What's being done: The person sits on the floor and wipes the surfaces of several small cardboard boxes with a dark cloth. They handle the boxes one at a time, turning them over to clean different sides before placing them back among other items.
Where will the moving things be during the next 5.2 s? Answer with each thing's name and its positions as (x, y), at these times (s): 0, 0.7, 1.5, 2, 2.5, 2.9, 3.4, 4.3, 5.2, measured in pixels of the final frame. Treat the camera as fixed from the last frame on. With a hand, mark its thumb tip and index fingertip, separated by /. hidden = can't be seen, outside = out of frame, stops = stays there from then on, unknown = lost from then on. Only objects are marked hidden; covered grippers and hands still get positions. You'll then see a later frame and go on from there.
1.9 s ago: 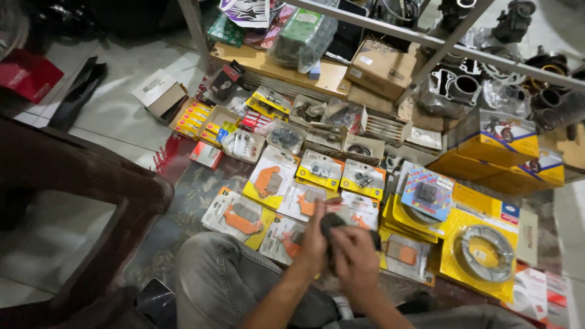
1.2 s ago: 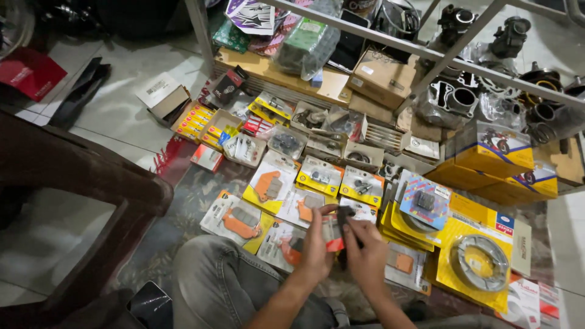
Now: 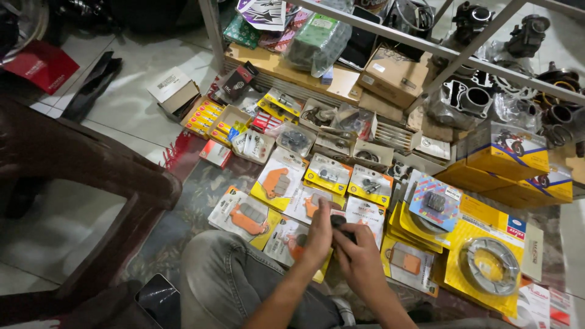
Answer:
dark cloth: (342, 230) (336, 253) (358, 239) (356, 228) (371, 216) (421, 253) outside outside (346, 192)
small red and grey box: (336, 218) (325, 212) (339, 221) (352, 213) (367, 237) (414, 226) outside outside hidden
left hand: (321, 202)/(337, 209) (311, 190)/(326, 194) (338, 214)/(341, 206) (367, 242)/(354, 209) (376, 260)/(369, 222) (396, 215)/(397, 189) outside outside/(541, 320) (336, 171)/(334, 161)
right hand: (339, 248)/(336, 230) (341, 245)/(339, 238) (365, 223)/(366, 220) (363, 236)/(363, 224) (371, 224)/(372, 221) (437, 228)/(430, 211) outside outside (357, 193)/(355, 172)

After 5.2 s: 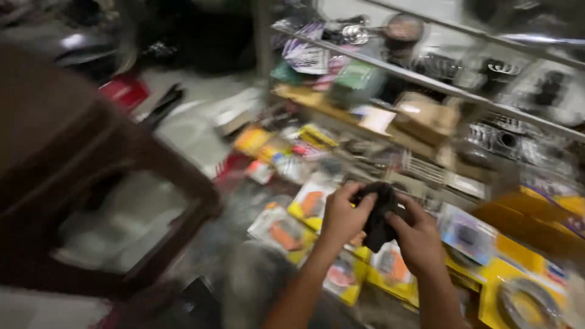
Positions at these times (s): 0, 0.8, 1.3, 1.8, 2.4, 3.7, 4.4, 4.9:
dark cloth: (379, 215) (269, 192) (369, 210) (447, 257) (399, 259) (403, 249) (422, 269) (410, 266)
small red and grey box: (260, 171) (247, 179) (355, 191) (414, 261) (383, 255) (385, 252) (390, 247) (389, 264)
left hand: (373, 194)/(370, 186) (254, 189)/(232, 176) (344, 186)/(332, 175) (409, 251)/(425, 251) (376, 233)/(391, 232) (372, 231)/(392, 232) (402, 262)/(401, 235) (402, 276)/(406, 255)
right hand: (389, 217)/(388, 199) (276, 180)/(276, 180) (384, 188)/(382, 184) (460, 252)/(462, 242) (399, 248)/(402, 239) (402, 256)/(405, 247) (437, 255)/(433, 247) (412, 261)/(412, 254)

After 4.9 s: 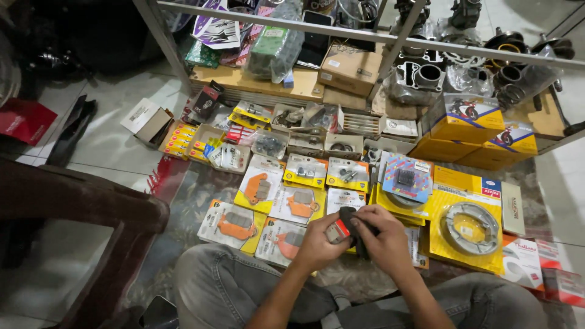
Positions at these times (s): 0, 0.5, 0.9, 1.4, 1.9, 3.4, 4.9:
dark cloth: (355, 228) (369, 225) (363, 226) (323, 243) (334, 249) (356, 220) (336, 248)
small red and grey box: (337, 230) (340, 221) (332, 228) (325, 222) (319, 212) (338, 228) (323, 230)
left hand: (350, 239)/(351, 217) (339, 220)/(349, 204) (317, 206)/(339, 208) (309, 202)/(326, 210) (301, 197)/(320, 200) (318, 210)/(339, 203) (315, 202)/(327, 204)
right hand: (355, 223)/(355, 216) (374, 211)/(373, 209) (380, 210)/(376, 204) (331, 250)/(329, 238) (343, 240)/(341, 232) (355, 211)/(358, 205) (345, 227)/(337, 224)

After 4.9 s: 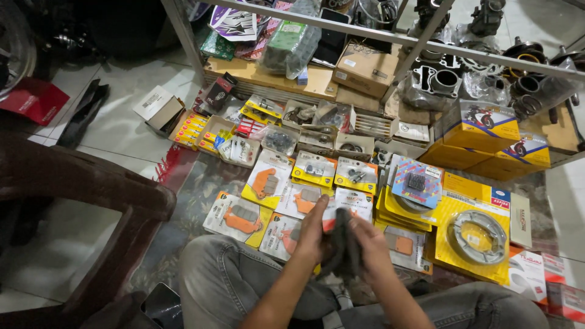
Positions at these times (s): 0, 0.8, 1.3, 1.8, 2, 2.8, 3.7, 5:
dark cloth: (342, 245) (324, 227) (359, 236) (515, 295) outside (569, 319) (556, 246) (210, 193)
small red and grey box: (329, 226) (314, 218) (321, 216) (527, 240) outside (574, 266) hidden hidden
left hand: (323, 198)/(335, 201) (305, 209)/(333, 211) (313, 200)/(319, 199) (521, 237)/(508, 207) outside (570, 285)/(576, 247) (570, 224)/(564, 218) (158, 165)/(155, 166)
right hand: (352, 224)/(344, 222) (328, 239)/(325, 228) (370, 222)/(371, 216) (523, 268)/(556, 242) outside (583, 276)/(574, 275) (583, 237)/(584, 222) (208, 180)/(202, 169)

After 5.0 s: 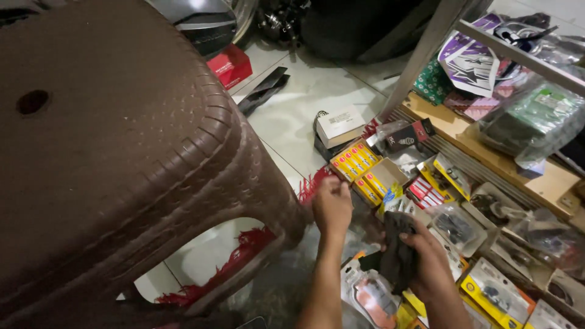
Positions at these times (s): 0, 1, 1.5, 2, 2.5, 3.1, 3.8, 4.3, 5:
dark cloth: (396, 251) outside outside outside outside outside outside outside outside
white cardboard box: (340, 125) outside outside outside outside outside outside outside outside
left hand: (346, 185)/(339, 183) outside outside outside outside outside outside outside outside
right hand: (405, 239)/(395, 216) outside outside outside outside outside outside outside outside

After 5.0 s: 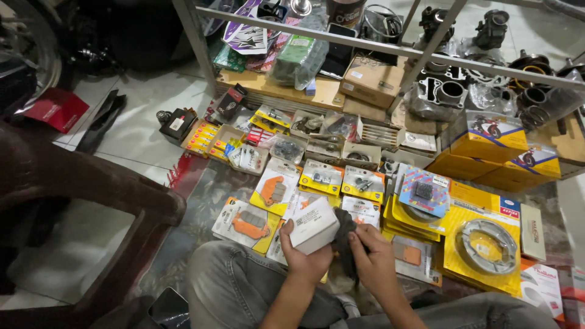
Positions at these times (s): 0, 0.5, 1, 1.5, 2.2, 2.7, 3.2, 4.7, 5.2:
dark cloth: (345, 239) (326, 246) (337, 251) (344, 249) (449, 313) outside outside outside (455, 169)
white cardboard box: (314, 225) (332, 220) (324, 222) (319, 217) (488, 252) outside outside (581, 235) outside
left hand: (289, 221)/(315, 206) (299, 219)/(336, 215) (325, 222)/(312, 212) (297, 216)/(313, 206) (444, 266)/(443, 219) outside outside outside/(567, 242) (455, 166)/(447, 144)
right hand: (353, 236)/(350, 234) (328, 252)/(331, 237) (343, 245)/(349, 236) (356, 240)/(356, 229) (464, 271)/(459, 244) outside outside (569, 232)/(573, 233) (465, 164)/(452, 146)

